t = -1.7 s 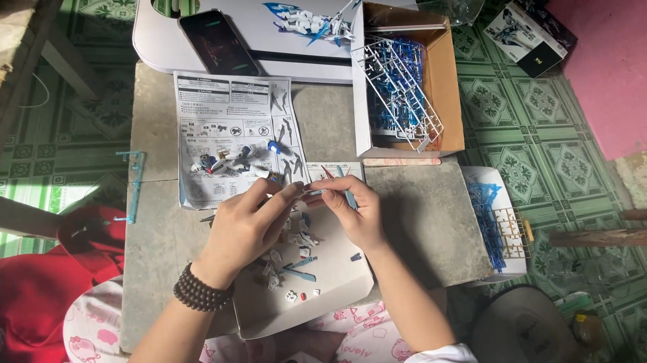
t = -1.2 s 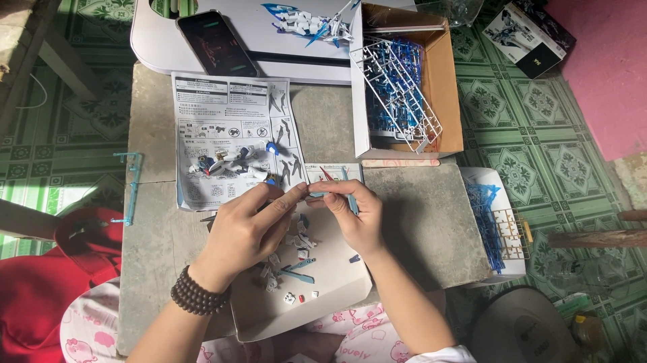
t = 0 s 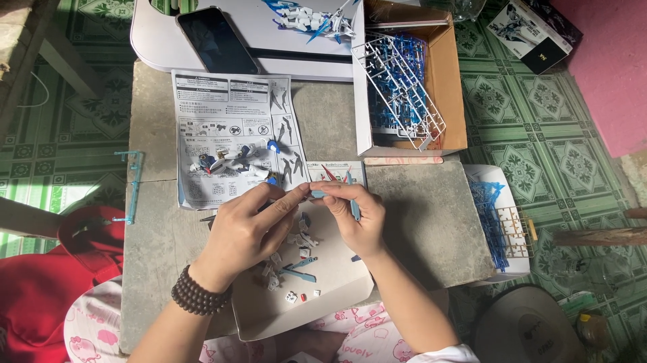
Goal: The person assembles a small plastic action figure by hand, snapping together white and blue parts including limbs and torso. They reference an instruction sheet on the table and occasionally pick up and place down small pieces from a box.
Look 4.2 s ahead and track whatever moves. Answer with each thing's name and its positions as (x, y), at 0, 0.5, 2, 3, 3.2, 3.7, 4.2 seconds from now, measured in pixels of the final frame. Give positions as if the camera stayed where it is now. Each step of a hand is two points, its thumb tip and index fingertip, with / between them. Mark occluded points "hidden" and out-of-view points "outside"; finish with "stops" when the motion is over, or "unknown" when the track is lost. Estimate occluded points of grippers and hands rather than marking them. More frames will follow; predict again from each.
long light-blue plastic part: (354, 202) (352, 206) (351, 206) (341, 205) (339, 206) (347, 205) (350, 203)
thin metal tweezers: (210, 219) (208, 220) (207, 222) (207, 227) (207, 229) (210, 234) (207, 236)
left hand: (288, 206)/(308, 187) (287, 206)/(308, 186) (287, 205)/(306, 186) (282, 211)/(308, 187) (281, 212)/(308, 187) (285, 203)/(302, 184) (287, 201)/(296, 192)
right hand: (326, 194)/(321, 189) (323, 197)/(318, 194) (323, 196)/(318, 193) (319, 197)/(310, 195) (317, 197)/(308, 195) (312, 199)/(316, 192) (314, 203)/(317, 198)

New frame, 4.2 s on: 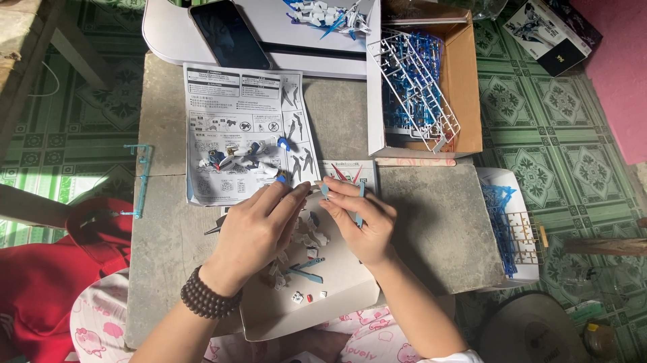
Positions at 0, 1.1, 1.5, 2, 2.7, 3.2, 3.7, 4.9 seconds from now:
long light-blue plastic part: (360, 203) (353, 200) (354, 203) (349, 204) (342, 207) (332, 222) (340, 219) (334, 196)
thin metal tweezers: (214, 231) (218, 221) (216, 218) (214, 217) (207, 217) (187, 207) (276, 231) (284, 234)
left hand: (296, 198)/(306, 189) (302, 199)/(309, 193) (304, 203)/(310, 199) (304, 206)/(308, 205) (301, 207)/(291, 203) (262, 185)/(259, 197) (313, 229)/(293, 188) (313, 229)/(303, 188)
right hand: (323, 200)/(326, 196) (328, 199)/(321, 191) (328, 199)/(320, 196) (329, 202)/(318, 198) (321, 208)/(310, 199) (303, 221)/(298, 221) (323, 218)/(297, 217) (339, 197)/(330, 194)

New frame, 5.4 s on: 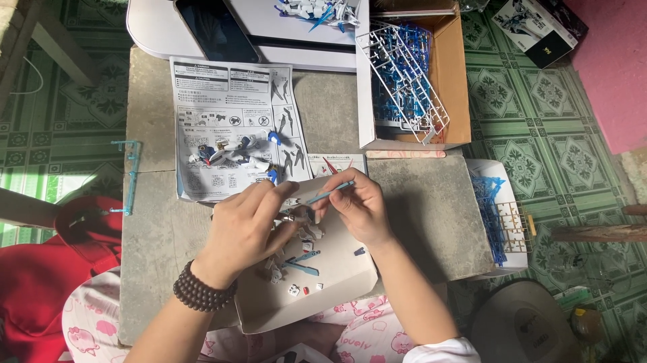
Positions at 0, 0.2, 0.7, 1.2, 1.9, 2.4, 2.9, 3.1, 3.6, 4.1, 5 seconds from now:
long light-blue plastic part: (330, 193) (328, 195) (326, 197) (325, 193) (309, 196) (306, 195) (306, 192) (306, 193) (308, 195) (298, 206) (282, 225)
thin metal tweezers: (260, 220) (253, 217) (251, 218) (251, 219) (252, 219) (250, 217) (251, 216) (250, 216) (222, 203) (223, 207) (221, 183)
left hand: (299, 213)/(294, 186) (299, 207)/(300, 195) (297, 208)/(299, 204) (298, 207)/(299, 206) (294, 214)/(289, 205) (290, 210)/(296, 196) (287, 213)/(301, 193) (288, 212)/(300, 193) (291, 214)/(297, 202) (292, 206)/(300, 189) (254, 179)/(250, 143)
right hand: (332, 192)/(327, 190) (329, 196)/(324, 193) (330, 198)/(317, 191) (335, 193)/(327, 171) (309, 202)/(304, 181) (311, 198)/(296, 182) (309, 198)/(300, 183) (309, 200)/(300, 183) (310, 204)/(299, 188) (316, 202)/(308, 191) (318, 192)/(303, 192)

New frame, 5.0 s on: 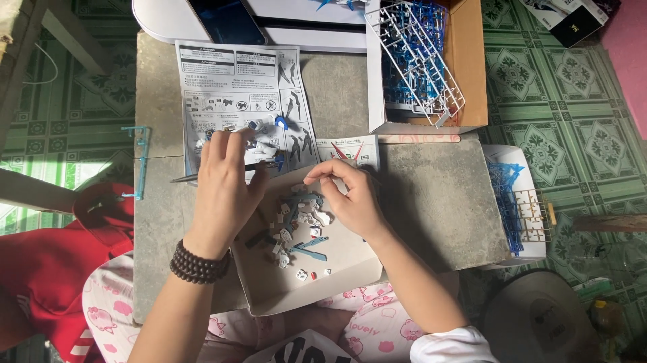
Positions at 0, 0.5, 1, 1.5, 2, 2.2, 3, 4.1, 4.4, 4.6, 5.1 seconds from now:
blue and white figure torso: (210, 137) (210, 137) (208, 143) (214, 130) (290, 199) (299, 240) (295, 335) (249, 277) (300, 271) (321, 244) (362, 240)
white figure legs with blue feet: (261, 141) (261, 141) (251, 138) (263, 124) (324, 266) (334, 311) outside (302, 256) (318, 257) (331, 258) (331, 258)
left hand: (259, 167)/(253, 130) (263, 166)/(271, 156) (220, 161)/(198, 125) (233, 143)/(212, 120) (305, 214)/(290, 183) (303, 272)/(300, 206) (295, 326)/(290, 288) (262, 281)/(242, 235) (308, 273)/(305, 238) (271, 224)/(280, 196) (262, 235)/(277, 226)
right hand: (324, 181)/(308, 181) (310, 183)/(301, 170) (307, 183)/(295, 180) (309, 176)/(297, 172) (309, 218)/(298, 186) (316, 256)/(304, 221) (320, 323)/(327, 313) (301, 217)/(304, 184) (317, 241)/(297, 200) (331, 235)/(318, 199) (360, 238)/(358, 213)

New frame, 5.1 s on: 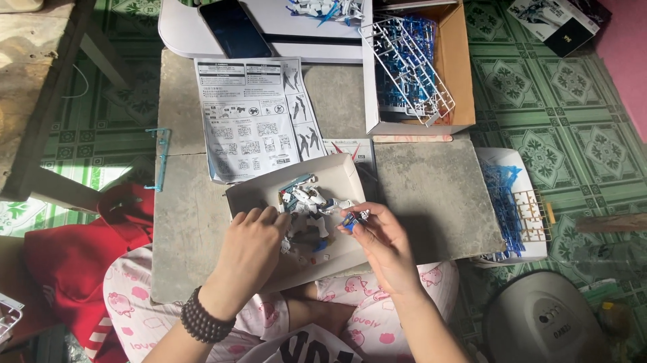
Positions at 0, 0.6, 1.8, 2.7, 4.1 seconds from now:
blue and white figure torso: (353, 220) (358, 219) (424, 230) (338, 145) (323, 136)
shallow cardboard parts tray: (301, 224) (300, 224) (331, 239) (301, 230) (305, 226)
left hand: (271, 225)/(284, 219) (294, 207)/(313, 209) (258, 192)/(254, 179) (292, 182)/(303, 168) (291, 163)/(311, 138)
right hand: (355, 226)/(355, 206) (368, 219)/(355, 199) (431, 235)/(429, 213) (348, 145)/(338, 112) (323, 143)/(321, 114)

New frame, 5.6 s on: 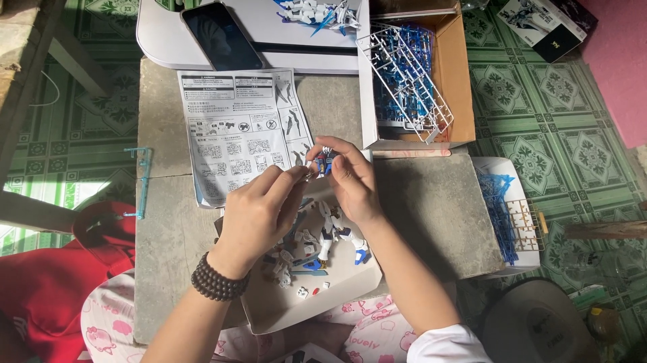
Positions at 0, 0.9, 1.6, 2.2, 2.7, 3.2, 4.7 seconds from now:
blue and white figure torso: (321, 163) (317, 166) (316, 168) (315, 169) (314, 174) (311, 171) (313, 178)
left hand: (299, 181)/(306, 170) (296, 182)/(298, 173) (291, 187)/(297, 177) (290, 187)/(298, 179) (292, 189)/(299, 182) (286, 190)/(290, 184) (290, 191)/(293, 187)
right hand: (338, 159)/(319, 139) (331, 165)/(312, 148) (325, 168)/(310, 156) (322, 168)/(306, 162) (323, 164)/(305, 171) (312, 171)/(299, 171) (323, 165)/(309, 169)

